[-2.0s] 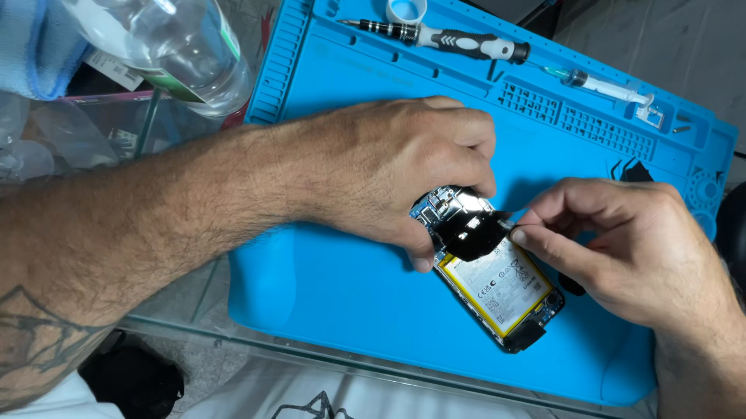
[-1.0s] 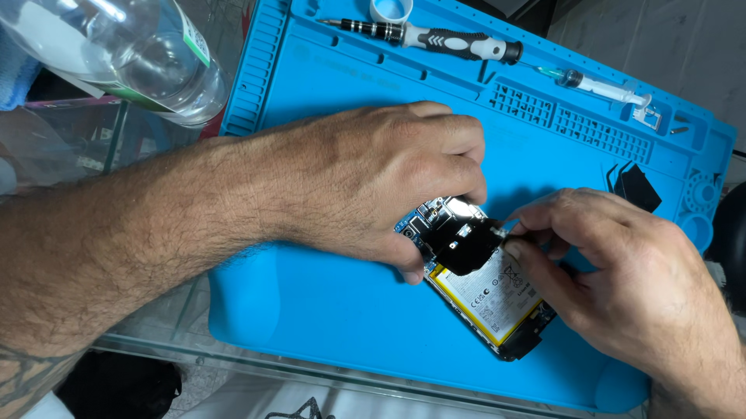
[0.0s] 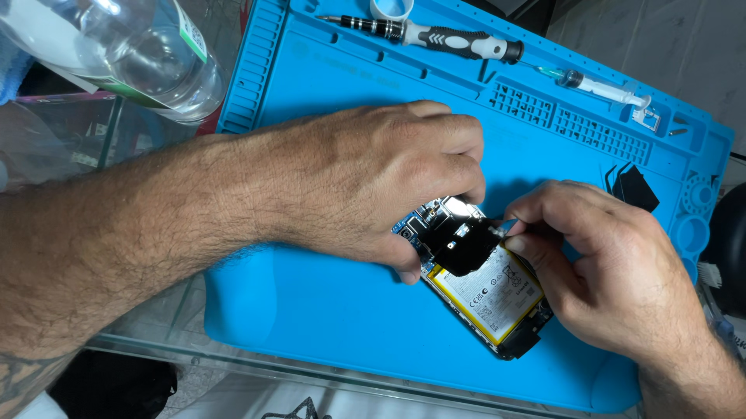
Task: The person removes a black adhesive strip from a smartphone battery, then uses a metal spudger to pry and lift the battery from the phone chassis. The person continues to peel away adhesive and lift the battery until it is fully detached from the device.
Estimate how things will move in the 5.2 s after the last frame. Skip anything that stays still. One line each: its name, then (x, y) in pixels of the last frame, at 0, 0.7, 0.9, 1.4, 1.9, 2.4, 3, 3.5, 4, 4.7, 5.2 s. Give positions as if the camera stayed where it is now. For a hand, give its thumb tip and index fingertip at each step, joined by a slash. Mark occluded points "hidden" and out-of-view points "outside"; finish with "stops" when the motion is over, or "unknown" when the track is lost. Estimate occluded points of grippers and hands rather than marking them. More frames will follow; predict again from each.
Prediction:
left hand: (405, 287)/(461, 208) (410, 281)/(454, 208) (411, 279)/(454, 208) (411, 282)/(446, 209) (405, 288)/(446, 207) (404, 289)/(441, 208) (405, 289)/(447, 206) (405, 292)/(447, 208) (405, 293)/(452, 209) (403, 293)/(449, 209) (404, 292)/(456, 207)
right hand: (528, 232)/(511, 229) (516, 245)/(508, 233) (524, 250)/(517, 246) (528, 253)/(523, 247) (519, 251)/(516, 236) (526, 241)/(518, 239) (527, 246)/(520, 240) (534, 236)/(521, 245) (537, 232)/(521, 247) (536, 234)/(521, 250) (531, 250)/(526, 249)

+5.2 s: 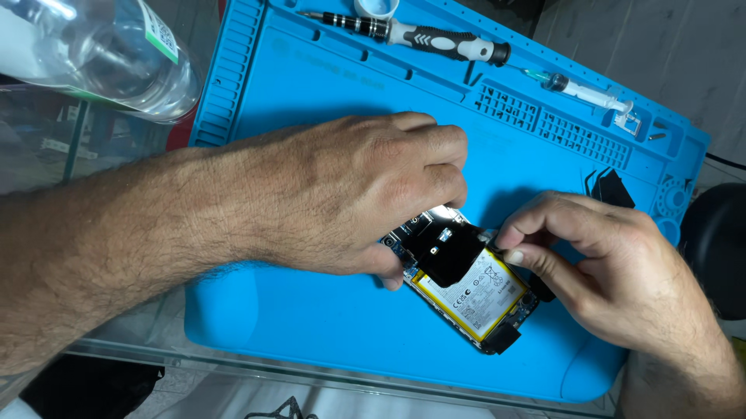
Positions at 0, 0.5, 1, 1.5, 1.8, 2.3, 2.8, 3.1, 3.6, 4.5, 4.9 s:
opened smartphone with battery: (462, 278) (456, 282) (455, 280) (456, 278) (458, 281) (460, 273) (459, 275) (456, 274) (458, 275) (507, 304) (503, 304)
left hand: (387, 293)/(439, 211) (396, 301)/(427, 207) (400, 297)/(429, 206) (400, 294)/(430, 204) (394, 300)/(426, 210) (395, 300)/(421, 212) (394, 300)/(421, 215) (392, 298)/(419, 212) (395, 299)/(423, 212) (477, 231)/(481, 256) (493, 231)/(490, 245)
right hand: (511, 253)/(506, 251) (500, 275)/(497, 243) (493, 247)/(495, 239) (509, 255)/(509, 243) (523, 261)/(505, 240) (515, 253)/(519, 245) (507, 256)/(513, 237) (518, 253)/(520, 239) (510, 256)/(509, 244) (521, 247)/(527, 245) (516, 244)/(525, 248)

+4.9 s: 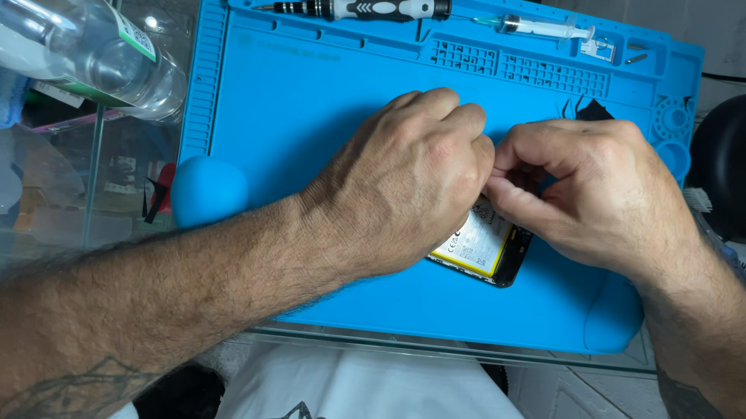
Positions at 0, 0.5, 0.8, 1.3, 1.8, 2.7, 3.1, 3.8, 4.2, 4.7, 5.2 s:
opened smartphone with battery: (481, 240) (478, 241) (479, 242) (481, 245) (480, 247) (452, 246) (435, 226) (432, 221) (431, 221) (428, 223) (443, 218)
black adhesive film: hidden hidden hidden hidden hidden hidden (425, 201) (432, 190) (433, 186) (388, 171) hidden
left hand: (460, 171)/(457, 183) (442, 172)/(446, 186) (435, 175)/(447, 187) (426, 179)/(449, 184) (426, 189)/(445, 187) (498, 220)/(472, 144) (350, 258)/(410, 160) (359, 207)/(430, 161) (355, 211)/(424, 161) (388, 174)/(408, 175) (375, 231)/(418, 150)
right hand: (489, 182)/(499, 184) (489, 181)/(488, 173) (483, 181)/(495, 185) (494, 177)/(496, 188) (489, 188)/(493, 191) (497, 187)/(484, 171) (479, 188)/(473, 174) (494, 206)/(486, 182) (490, 194)/(488, 182) (477, 205)/(477, 195) (484, 181)/(479, 177)

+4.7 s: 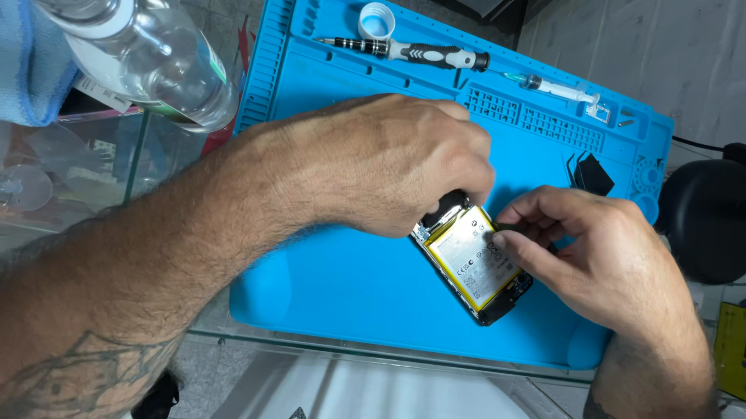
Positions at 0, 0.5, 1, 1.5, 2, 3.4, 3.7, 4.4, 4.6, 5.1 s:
left hand: (435, 206)/(454, 210) (409, 254)/(457, 185) (410, 248)/(443, 200) (424, 210)/(449, 199) (418, 212)/(442, 197) (395, 249)/(447, 199) (409, 229)/(434, 201) (409, 242)/(434, 198) (403, 205)/(430, 202) (408, 211)/(431, 199)
right hand: (504, 238)/(501, 229) (511, 218)/(506, 213) (503, 223)/(499, 211) (495, 213)/(508, 212) (494, 205)/(488, 204) (491, 211)/(487, 213) (499, 205)/(488, 208) (493, 223)/(455, 201) (490, 222)/(468, 204) (500, 220)/(487, 201)

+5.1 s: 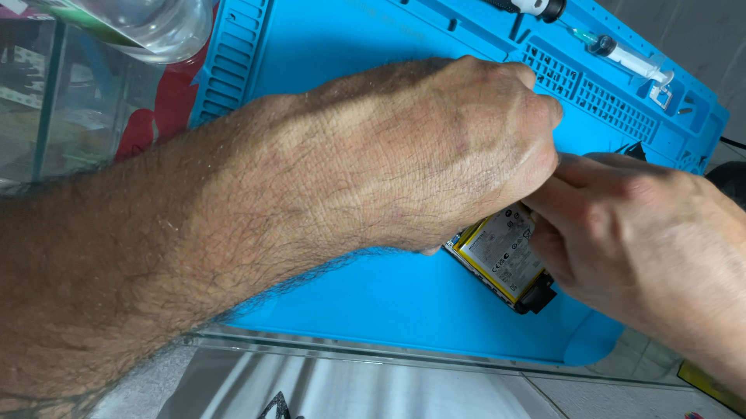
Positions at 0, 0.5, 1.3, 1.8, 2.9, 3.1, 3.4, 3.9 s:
opened smartphone with battery: (501, 255) (500, 255) (505, 257) (516, 252) (524, 256) (518, 258) (511, 254) (524, 258)
left hand: (442, 197)/(474, 187) (426, 225)/(498, 180) (458, 184)/(476, 190) (438, 211)/(472, 185) (525, 210)/(522, 207) (530, 208)/(527, 206) (502, 213)/(533, 196) (500, 213)/(534, 205)
right hand: (544, 216)/(531, 192) (547, 209)/(517, 187) (549, 218)/(523, 207) (572, 202)/(555, 196) (563, 308)/(613, 242) (551, 321)/(608, 232) (538, 311)/(597, 229) (540, 313)/(599, 230)

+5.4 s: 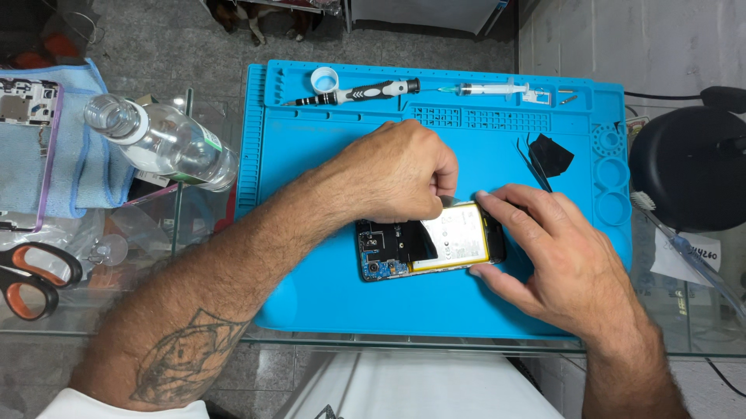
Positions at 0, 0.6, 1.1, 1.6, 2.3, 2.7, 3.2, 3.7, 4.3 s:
opened smartphone with battery: (431, 241) (432, 241) (436, 241) (454, 236) (431, 237) (422, 242) (421, 239) (412, 235) (414, 238)
black adhesive film: (413, 242) (413, 242) (413, 242) (413, 242) (413, 242) (413, 242) (413, 242) (359, 220) (367, 227)
left hand: (431, 200)/(441, 205) (426, 196)/(436, 211) (419, 211)/(426, 207) (434, 214)/(432, 198) (447, 203)/(445, 199) (450, 232)/(415, 237) (368, 241)/(380, 216) (367, 258)/(395, 190) (378, 243)/(402, 181)
right hand: (475, 269)/(484, 196) (476, 267)/(481, 194) (475, 268)/(482, 196) (468, 267)/(485, 197) (470, 268)/(482, 200) (481, 214)/(471, 170) (435, 204)/(427, 198) (448, 207)/(448, 199) (446, 200)/(442, 201)

